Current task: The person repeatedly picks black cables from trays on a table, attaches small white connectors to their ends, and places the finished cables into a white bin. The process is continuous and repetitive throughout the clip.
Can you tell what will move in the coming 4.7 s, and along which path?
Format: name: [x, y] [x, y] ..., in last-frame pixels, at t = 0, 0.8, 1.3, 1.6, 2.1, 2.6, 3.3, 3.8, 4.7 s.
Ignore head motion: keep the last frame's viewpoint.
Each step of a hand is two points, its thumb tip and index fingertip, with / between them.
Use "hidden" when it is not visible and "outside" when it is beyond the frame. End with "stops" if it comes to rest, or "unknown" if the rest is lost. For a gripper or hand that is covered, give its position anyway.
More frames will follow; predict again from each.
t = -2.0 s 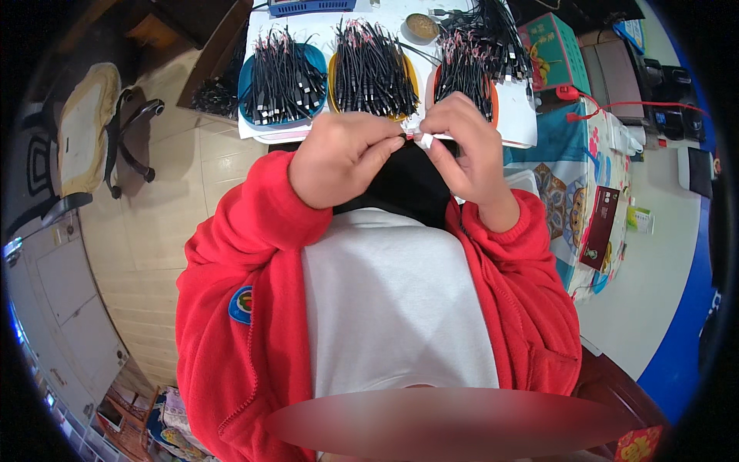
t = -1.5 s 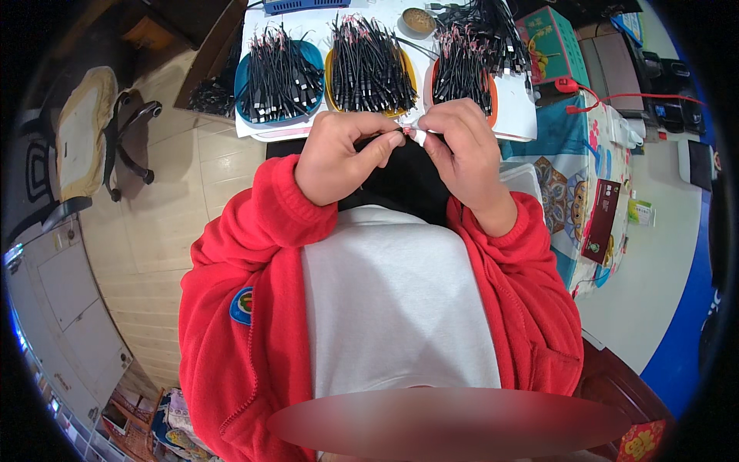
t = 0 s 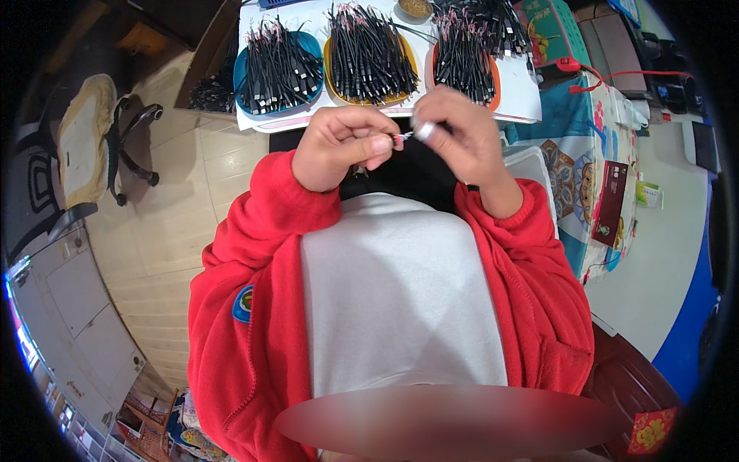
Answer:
black multi-head cable bundle: [393, 141] [395, 150] [392, 147] [398, 150] [408, 152] [402, 143] [408, 143] [425, 119] [374, 34]
left hand: [382, 141]/[394, 138] [386, 151]/[396, 146] [382, 149]/[394, 141] [387, 151]/[398, 148] [394, 148]/[402, 140] [391, 142]/[398, 138] [398, 146]/[410, 140] [416, 114]/[425, 110] [390, 2]/[396, 2]
right hand: [428, 124]/[428, 116] [418, 145]/[413, 134] [422, 142]/[424, 129] [419, 148]/[419, 134] [421, 143]/[410, 155] [415, 148]/[411, 142] [425, 146]/[426, 134] [446, 129]/[440, 106] [435, 114]/[429, 103]

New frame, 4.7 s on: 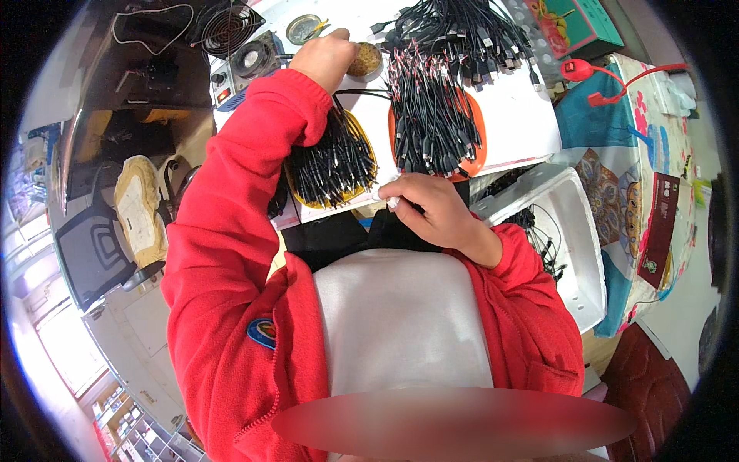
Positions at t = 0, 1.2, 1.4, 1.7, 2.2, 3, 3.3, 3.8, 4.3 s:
black multi-head cable bundle: [337, 102] [240, 64] [241, 64] [249, 58] [254, 56] [415, 229] [630, 310] [519, 222] hidden
left hand: [340, 57]/[348, 53] [240, 62]/[237, 57] [241, 62]/[236, 58] [246, 60]/[244, 54] [240, 55]/[242, 53] [355, 226]/[366, 177] [321, 200]/[327, 165] [256, 195]/[256, 187] [259, 152]/[251, 153]
right hand: [397, 202]/[385, 195] [391, 209]/[381, 203] [386, 212]/[377, 206] [387, 209]/[379, 202] [391, 209]/[383, 202] [423, 266]/[418, 254] [612, 312]/[607, 302] [510, 228]/[519, 232] [447, 228]/[462, 235]

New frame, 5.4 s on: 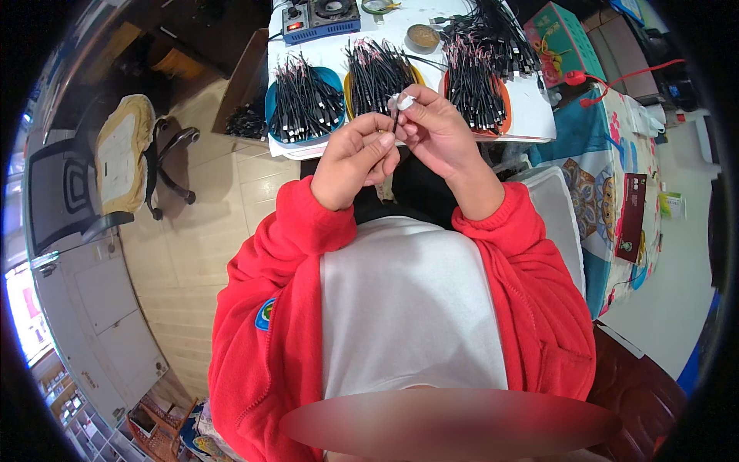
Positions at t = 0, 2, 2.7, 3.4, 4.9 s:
black multi-head cable bundle: [395, 125] [358, 126] [391, 109] [400, 115] [393, 109]
short black cable: hidden [413, 46] [401, 104] hidden hidden
left hand: [391, 136]/[399, 133] [356, 101]/[365, 97] [385, 107]/[393, 100] [391, 118]/[397, 110] [392, 114]/[409, 115]
right hand: [409, 100]/[403, 99] [418, 64]/[422, 60] [410, 110]/[412, 99] [417, 114]/[413, 102] [493, 79]/[495, 82]

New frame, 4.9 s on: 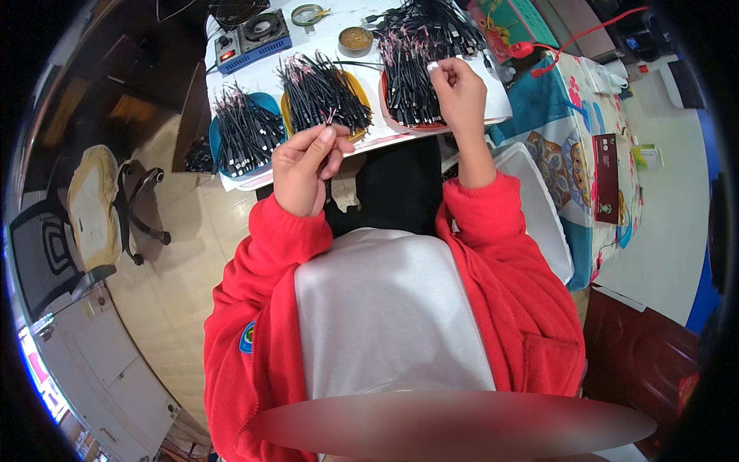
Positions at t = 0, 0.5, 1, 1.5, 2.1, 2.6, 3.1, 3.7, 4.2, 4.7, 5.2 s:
black multi-head cable bundle: [328, 125] [345, 132] [344, 129] [354, 135] [354, 147] [363, 159] [343, 141] [323, 129] [301, 93] [354, 171] [341, 150]
short black cable: [430, 72] [350, 172] hidden hidden hidden hidden hidden hidden hidden hidden hidden
long black USB cable: hidden hidden hidden hidden hidden hidden outside outside [355, 201] [357, 116] hidden
left hand: [327, 130]/[346, 127] [341, 121]/[355, 112] [339, 135]/[354, 131] [353, 143]/[363, 135] [348, 152]/[361, 158] [359, 163]/[369, 163] [342, 144]/[350, 150] [321, 133]/[333, 136] [291, 63]/[309, 60] [352, 172]/[363, 181] [337, 136]/[352, 130]
right hand: [433, 69]/[435, 72] [359, 148]/[358, 142] [362, 129]/[356, 120] [362, 132]/[362, 119] [369, 135]/[359, 127] [364, 146]/[352, 143] [421, 0]/outside outside [363, 205]/[369, 197] [368, 99]/[357, 91] [365, 127]/[360, 116]

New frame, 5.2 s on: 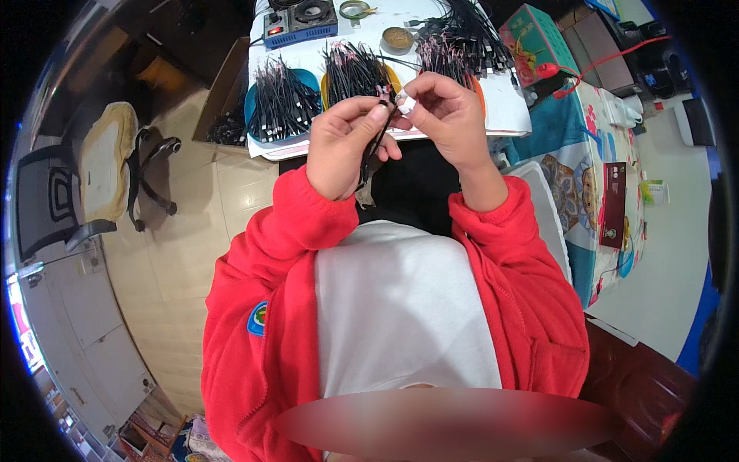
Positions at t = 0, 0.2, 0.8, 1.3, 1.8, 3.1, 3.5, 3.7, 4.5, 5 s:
black multi-head cable bundle: [380, 125] [386, 112] [387, 116] [390, 123] [393, 128] [386, 137] [389, 145] [397, 150] stops
left hand: [379, 111]/[392, 109] [382, 114]/[395, 114] [381, 119]/[394, 121] [387, 125]/[399, 128] [386, 133]/[399, 135] [388, 144]/[397, 148] [382, 149]/[389, 158] [390, 152]/[395, 162] [389, 166]/[390, 158] [387, 164]/[389, 151]
right hand: [406, 106]/[403, 97] [406, 106]/[403, 92] [414, 101]/[409, 92] [409, 117]/[403, 106] [414, 119]/[395, 106] [396, 131]/[408, 135] [427, 150]/[422, 131] [424, 154]/[414, 132] [421, 162]/[421, 144] [413, 154]/[408, 153]

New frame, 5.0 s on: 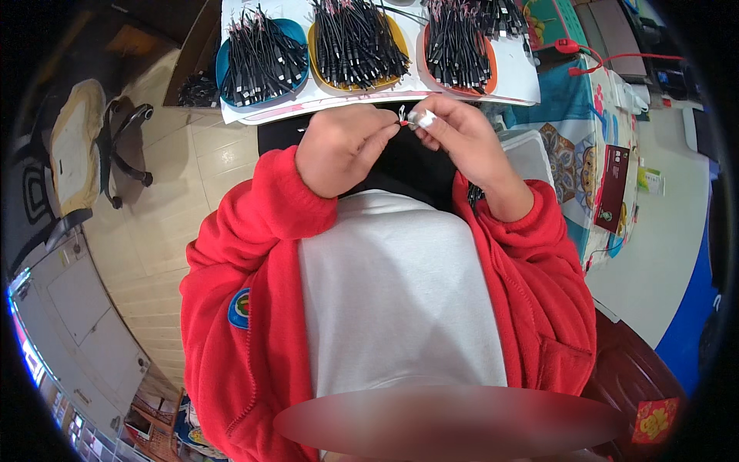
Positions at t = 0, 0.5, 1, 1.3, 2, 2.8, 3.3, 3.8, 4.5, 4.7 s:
black multi-head cable bundle: [400, 121] [394, 147] [393, 150] [385, 148] [391, 154] [400, 148] [408, 131] [417, 52] [363, 19] [362, 19]
left hand: [389, 133]/[392, 117] [389, 150]/[396, 151] [382, 152]/[394, 148] [373, 149]/[387, 145] [385, 157]/[394, 150] [384, 144]/[401, 141] [396, 132]/[410, 123] [414, 48]/[421, 52] outside outside
right hand: [420, 123]/[413, 121] [421, 157]/[419, 131] [431, 133]/[430, 125] [427, 145]/[424, 118] [426, 150]/[422, 136] [424, 151]/[429, 131] [430, 135]/[427, 121] [461, 72]/[448, 66] [423, 98]/[414, 95] [424, 98]/[414, 94]

